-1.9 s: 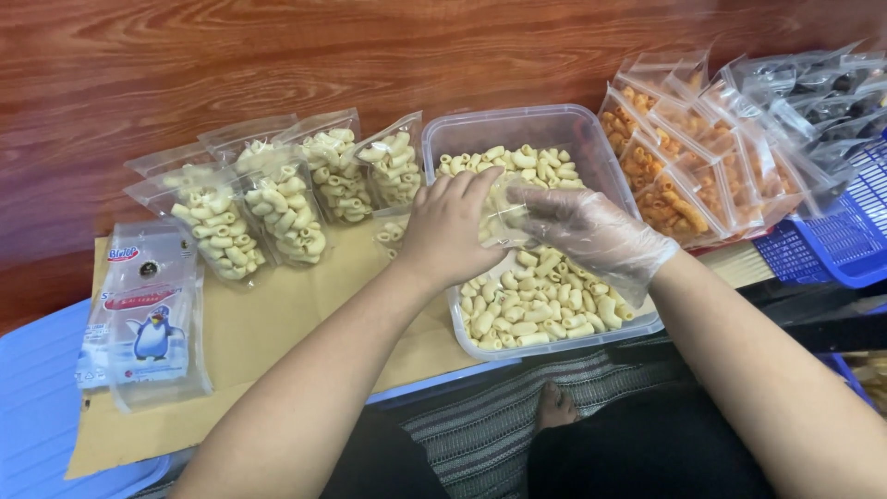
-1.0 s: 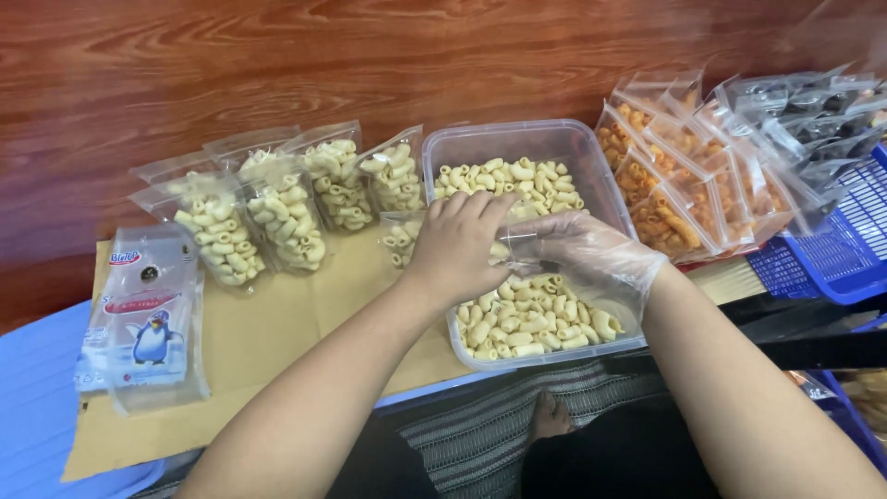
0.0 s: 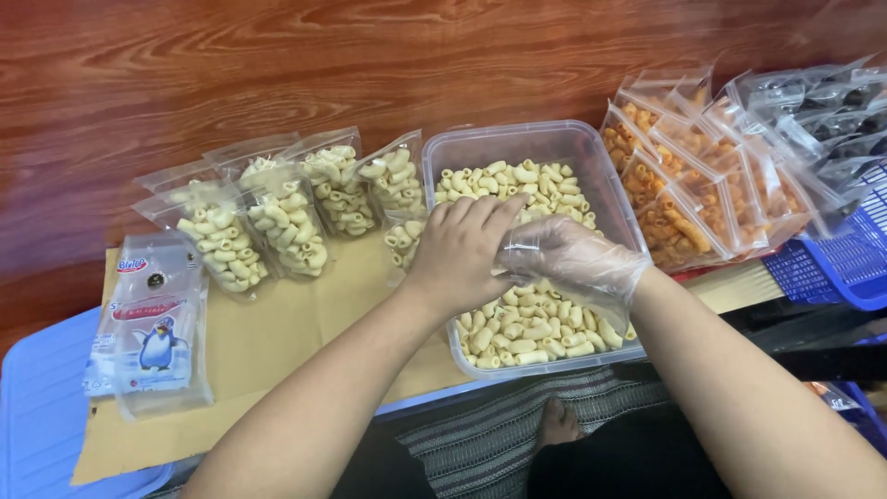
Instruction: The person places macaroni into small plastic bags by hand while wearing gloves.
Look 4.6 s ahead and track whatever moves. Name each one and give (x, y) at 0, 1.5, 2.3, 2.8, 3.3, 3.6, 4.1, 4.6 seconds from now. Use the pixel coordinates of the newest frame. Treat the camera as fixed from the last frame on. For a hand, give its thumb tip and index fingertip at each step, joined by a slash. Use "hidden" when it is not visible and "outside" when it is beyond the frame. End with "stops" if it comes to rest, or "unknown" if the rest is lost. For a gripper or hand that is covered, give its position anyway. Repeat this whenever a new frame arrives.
clear zip bag of pale macaroni: (457, 244) (481, 222) (484, 225) (485, 226) (484, 228) (483, 226) (480, 224) (474, 226)
left hand: (517, 271)/(526, 195) (420, 250)/(422, 190) (431, 251)/(427, 193) (425, 210)/(424, 202) (424, 206)/(420, 202) (424, 201)/(419, 203) (419, 205)/(415, 206) (506, 270)/(511, 179)
right hand: (498, 268)/(491, 267) (540, 207)/(525, 195) (540, 207)/(525, 196) (540, 217)/(526, 205) (536, 223)/(523, 208) (538, 223)/(522, 200) (536, 225)/(520, 203) (527, 241)/(507, 217)

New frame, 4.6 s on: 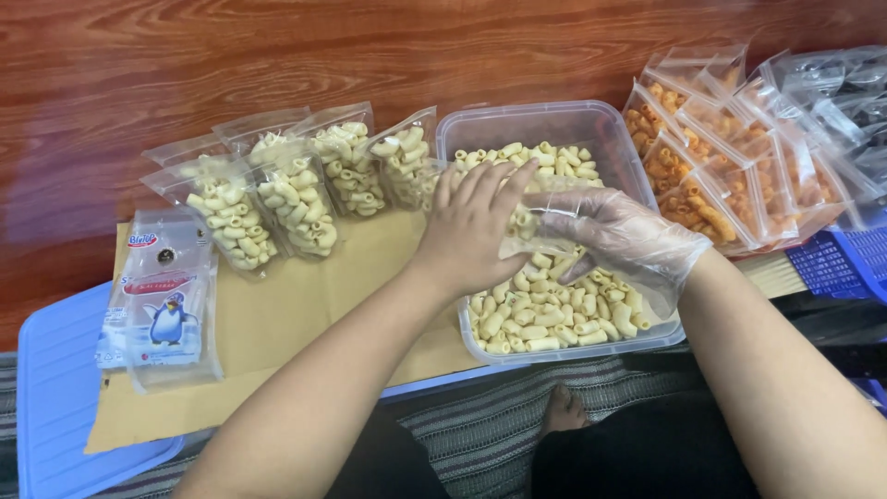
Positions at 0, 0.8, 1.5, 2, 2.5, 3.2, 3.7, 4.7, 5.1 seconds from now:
clear zip bag of pale macaroni: (491, 208) (478, 217) (475, 212) (470, 209) (468, 209) (468, 218) (468, 219) (463, 210) (462, 208)
left hand: (521, 255)/(532, 160) (528, 250)/(563, 190) (523, 270)/(563, 174) (508, 241)/(540, 180) (509, 244)/(540, 185) (512, 254)/(535, 158) (521, 246)/(539, 159) (519, 235)/(521, 168) (525, 226)/(519, 160)
right hand: (547, 225)/(526, 200) (524, 249)/(523, 239) (522, 243)/(529, 227) (516, 238)/(510, 222) (514, 243)/(506, 228) (515, 245)/(509, 225) (510, 250)/(504, 232) (559, 268)/(540, 255) (556, 263)/(554, 251)

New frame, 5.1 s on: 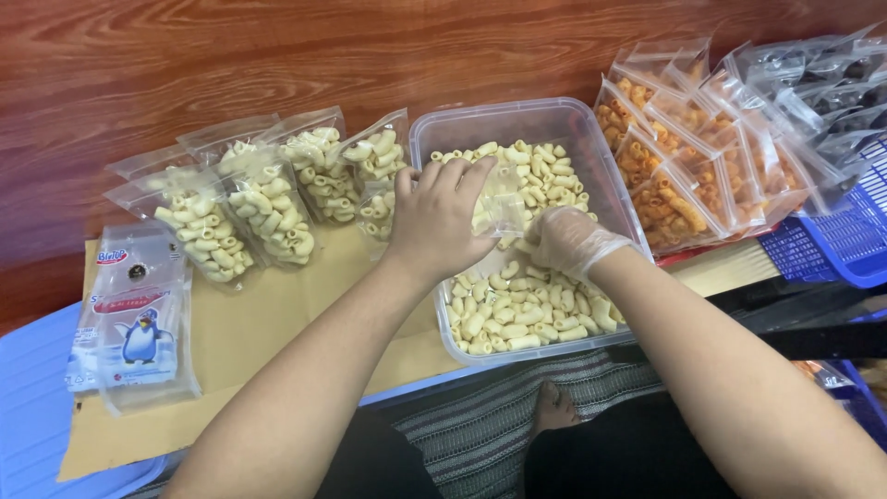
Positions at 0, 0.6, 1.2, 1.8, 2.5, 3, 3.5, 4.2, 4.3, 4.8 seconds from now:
pale macaroni piece: hidden (550, 185) (508, 207) hidden hidden hidden hidden hidden hidden hidden
pale macaroni piece: hidden hidden hidden hidden hidden hidden hidden (512, 205) (505, 209) (484, 205)
left hand: (501, 224)/(491, 159) (491, 223)/(480, 160) (512, 237)/(498, 166) (513, 242)/(513, 163) (501, 234)/(489, 158) (492, 230)/(474, 159) (496, 231)/(477, 160) (506, 244)/(493, 139) (506, 246)/(493, 139) (515, 240)/(491, 133)
right hand: (535, 260)/(533, 248) (544, 207)/(544, 184) (511, 229)/(507, 195) (505, 227)/(500, 210) (532, 205)/(524, 185) (514, 257)/(513, 269) (518, 258)/(526, 249) (525, 229)/(516, 197) (519, 225)/(506, 195) (523, 225)/(500, 207)

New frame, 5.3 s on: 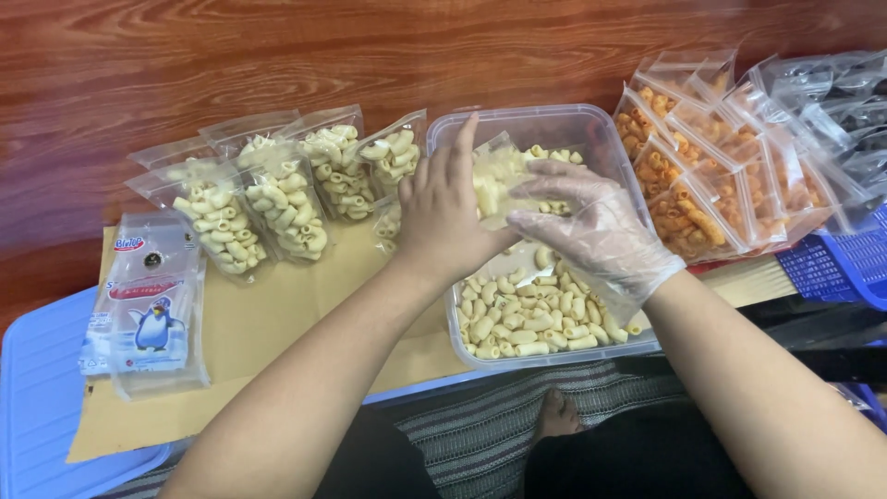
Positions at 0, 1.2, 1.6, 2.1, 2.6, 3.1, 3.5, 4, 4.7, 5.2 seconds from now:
clear zip bag of pale macaroni: (457, 201) (477, 249) (473, 251) (477, 261) (480, 255) (509, 257) stops
left hand: (527, 220)/(475, 111) (491, 161)/(496, 162) (495, 166)/(501, 164) (513, 209)/(502, 185) (509, 195)/(499, 152) (519, 197)/(513, 196) (506, 194)/(507, 188) (515, 192)/(508, 189) stops
right hand: (514, 219)/(516, 188) (527, 230)/(528, 199) (521, 237)/(511, 219) (526, 234)/(524, 216) (531, 228)/(528, 210) (536, 204)/(544, 157) (537, 206)/(538, 190) (534, 197)/(543, 188) (533, 192)/(539, 187) (525, 196)/(533, 183)

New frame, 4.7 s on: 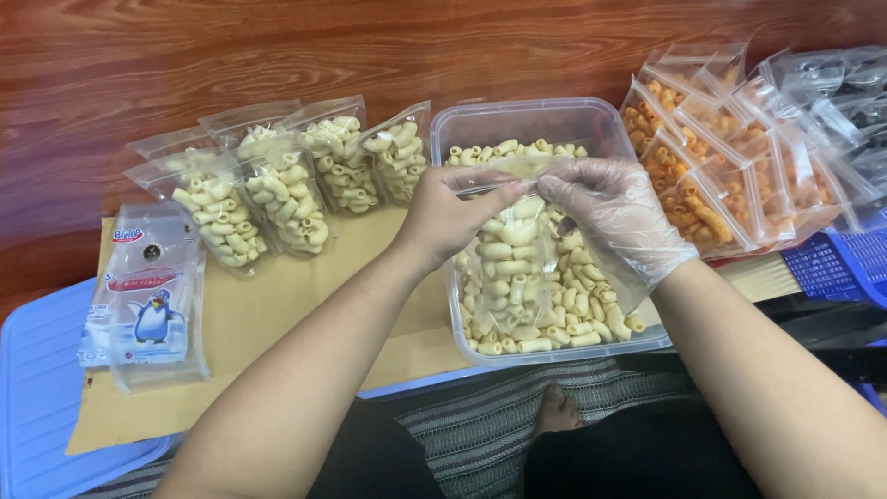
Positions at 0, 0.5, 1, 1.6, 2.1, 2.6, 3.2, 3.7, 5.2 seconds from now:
right hand: (537, 186)/(543, 181) (529, 189)/(537, 177) (527, 201)/(533, 185) (542, 194)/(548, 180) (532, 204)/(530, 185) (534, 200)/(537, 183) stops

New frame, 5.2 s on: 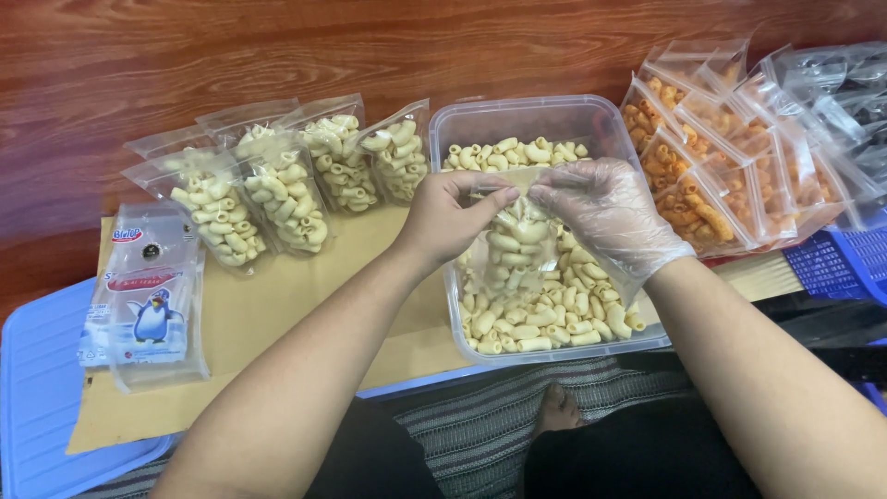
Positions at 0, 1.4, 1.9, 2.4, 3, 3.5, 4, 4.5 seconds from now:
left hand: (507, 194)/(506, 186) (508, 192)/(508, 184) (508, 194)/(510, 187) (506, 184)/(505, 179) (500, 170)/(509, 167) (508, 193)/(510, 184) (503, 179)/(508, 177) (501, 184)/(502, 179)
right hand: (536, 195)/(539, 178) (515, 201)/(520, 185) (521, 204)/(521, 189) (532, 191)/(530, 180) (534, 188)/(535, 177) (529, 199)/(524, 186) (537, 190)/(544, 181) (533, 189)/(541, 175)

